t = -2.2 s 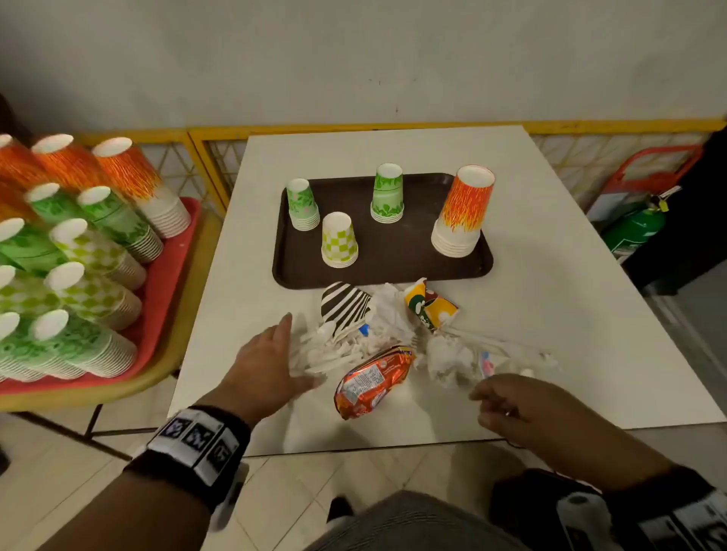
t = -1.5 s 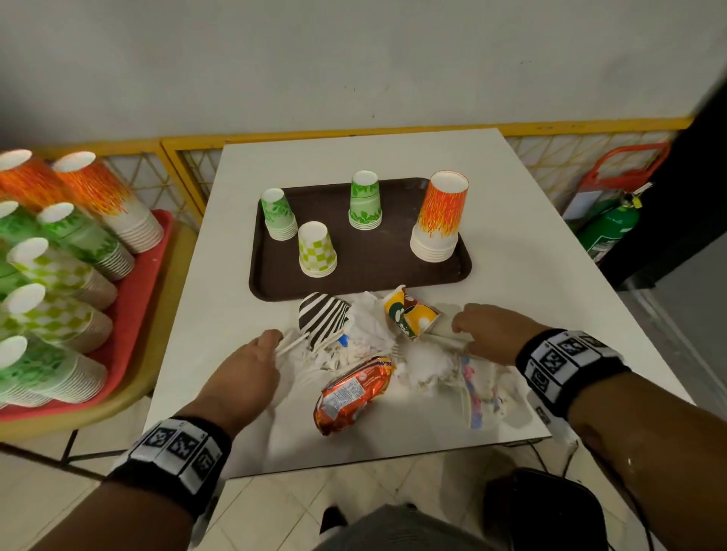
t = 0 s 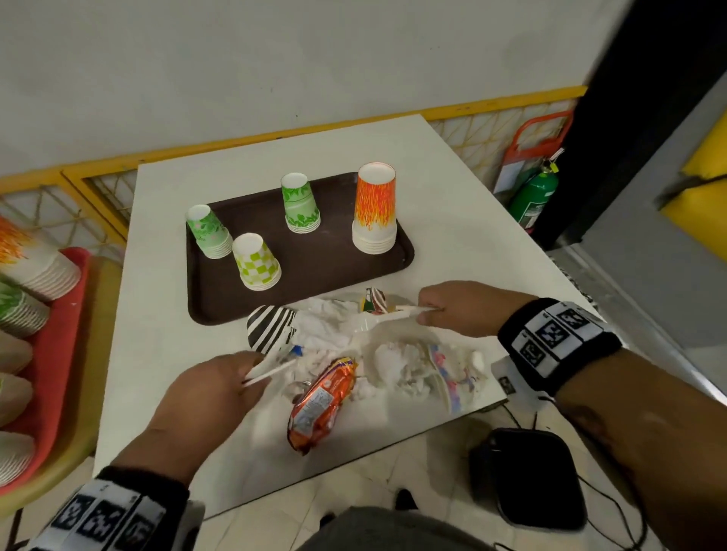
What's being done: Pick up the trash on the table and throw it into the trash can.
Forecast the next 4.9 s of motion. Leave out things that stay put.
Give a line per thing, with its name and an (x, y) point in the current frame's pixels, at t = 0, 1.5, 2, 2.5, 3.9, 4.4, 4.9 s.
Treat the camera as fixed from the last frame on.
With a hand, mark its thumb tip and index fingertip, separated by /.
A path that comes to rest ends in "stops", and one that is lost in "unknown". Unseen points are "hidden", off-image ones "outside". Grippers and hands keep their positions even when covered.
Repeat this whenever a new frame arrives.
bunch of white plastic forks: (270, 367) hidden (528, 463) hidden hidden hidden hidden
bunch of white plastic forks: (403, 312) (555, 499) (532, 480) hidden hidden hidden hidden
orange snack wrapper: (320, 404) hidden hidden hidden (305, 404) (296, 386) (293, 338)
zebra-striped crushed paper cup: (270, 327) hidden hidden hidden (291, 322) (285, 336) (277, 317)
crumpled white napkin: (326, 324) (326, 324) (326, 324) (326, 324) (330, 311) (329, 314) (293, 321)
right hand: (418, 317)/(433, 318) (563, 495)/(543, 505) unknown

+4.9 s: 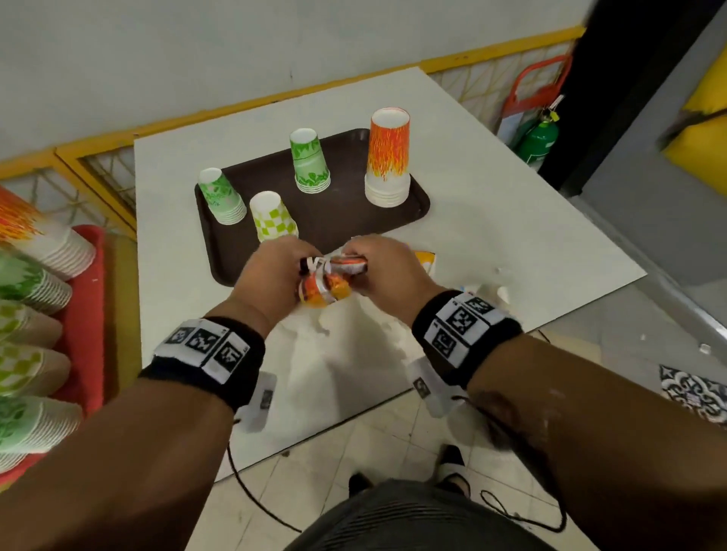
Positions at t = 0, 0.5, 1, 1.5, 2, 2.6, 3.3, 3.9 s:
orange snack wrapper: (329, 282) (709, 224) (724, 385) (591, 413) (558, 419) stops
zebra-striped crushed paper cup: (309, 266) (599, 219) hidden hidden hidden (531, 404) stops
crumpled white napkin: (324, 270) (604, 253) (647, 386) (555, 408) (566, 428) hidden hidden hidden
left hand: (309, 279)/(312, 279) (605, 240)/(579, 236) (671, 374)/(630, 360) (570, 395)/(538, 388) (577, 402)/(558, 402) (721, 237)/(712, 232) (411, 338)/(397, 250) (452, 320)/(437, 277)
right hand: (344, 276)/(346, 271) (634, 253)/(632, 234) (682, 394)/(688, 395) (573, 420)/(566, 423) (578, 410)/(561, 417) (705, 209)/(705, 200) (475, 355)/(468, 270) (472, 324)/(476, 272)

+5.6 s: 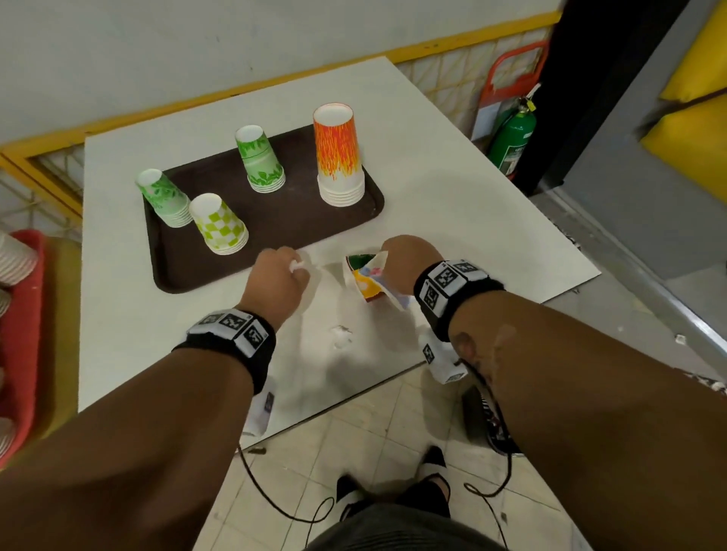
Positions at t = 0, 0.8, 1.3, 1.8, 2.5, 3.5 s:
crushed yellow paper cup: (365, 276) (674, 350) (557, 412) (540, 403) hidden hidden
crumpled white tissue wad: (298, 266) (622, 330) (553, 372) (513, 397) hidden hidden
clear wrapper with pink and blue print: (389, 282) (657, 379) (544, 426) (539, 419) hidden hidden
left hand: (301, 270)/(299, 267) (635, 322)/(626, 316) unknown
right hand: (364, 267)/(383, 255) (654, 370)/(652, 373) (547, 425)/(553, 426) (563, 418)/(554, 418) (643, 210)/(627, 211) (333, 336)/(331, 323)

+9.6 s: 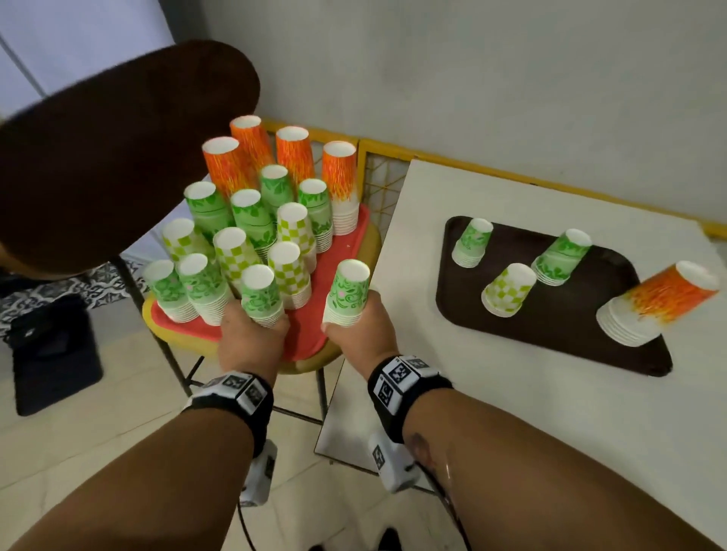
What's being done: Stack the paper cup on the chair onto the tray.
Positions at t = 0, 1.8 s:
stack of green floral paper cups: (348, 293) (472, 238)

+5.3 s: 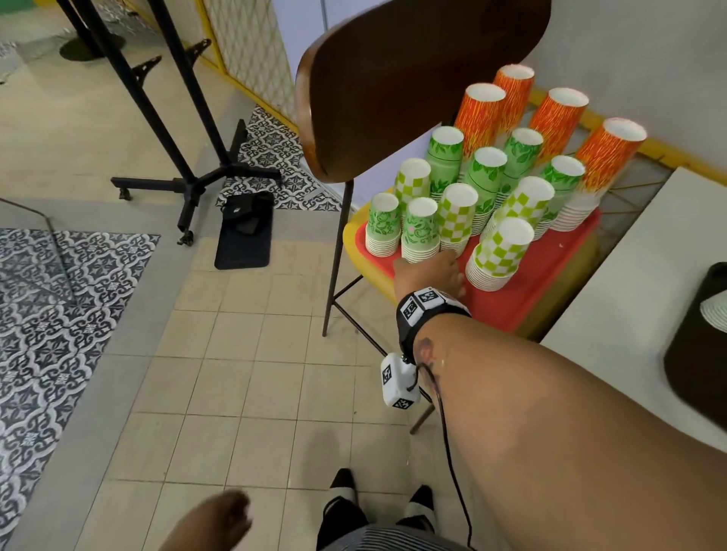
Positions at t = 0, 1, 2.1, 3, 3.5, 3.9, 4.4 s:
stack of green floral paper cups: hidden (444, 250) outside outside stops
stack of green floral paper cups: (383, 224) (388, 226) (686, 194) outside outside stops

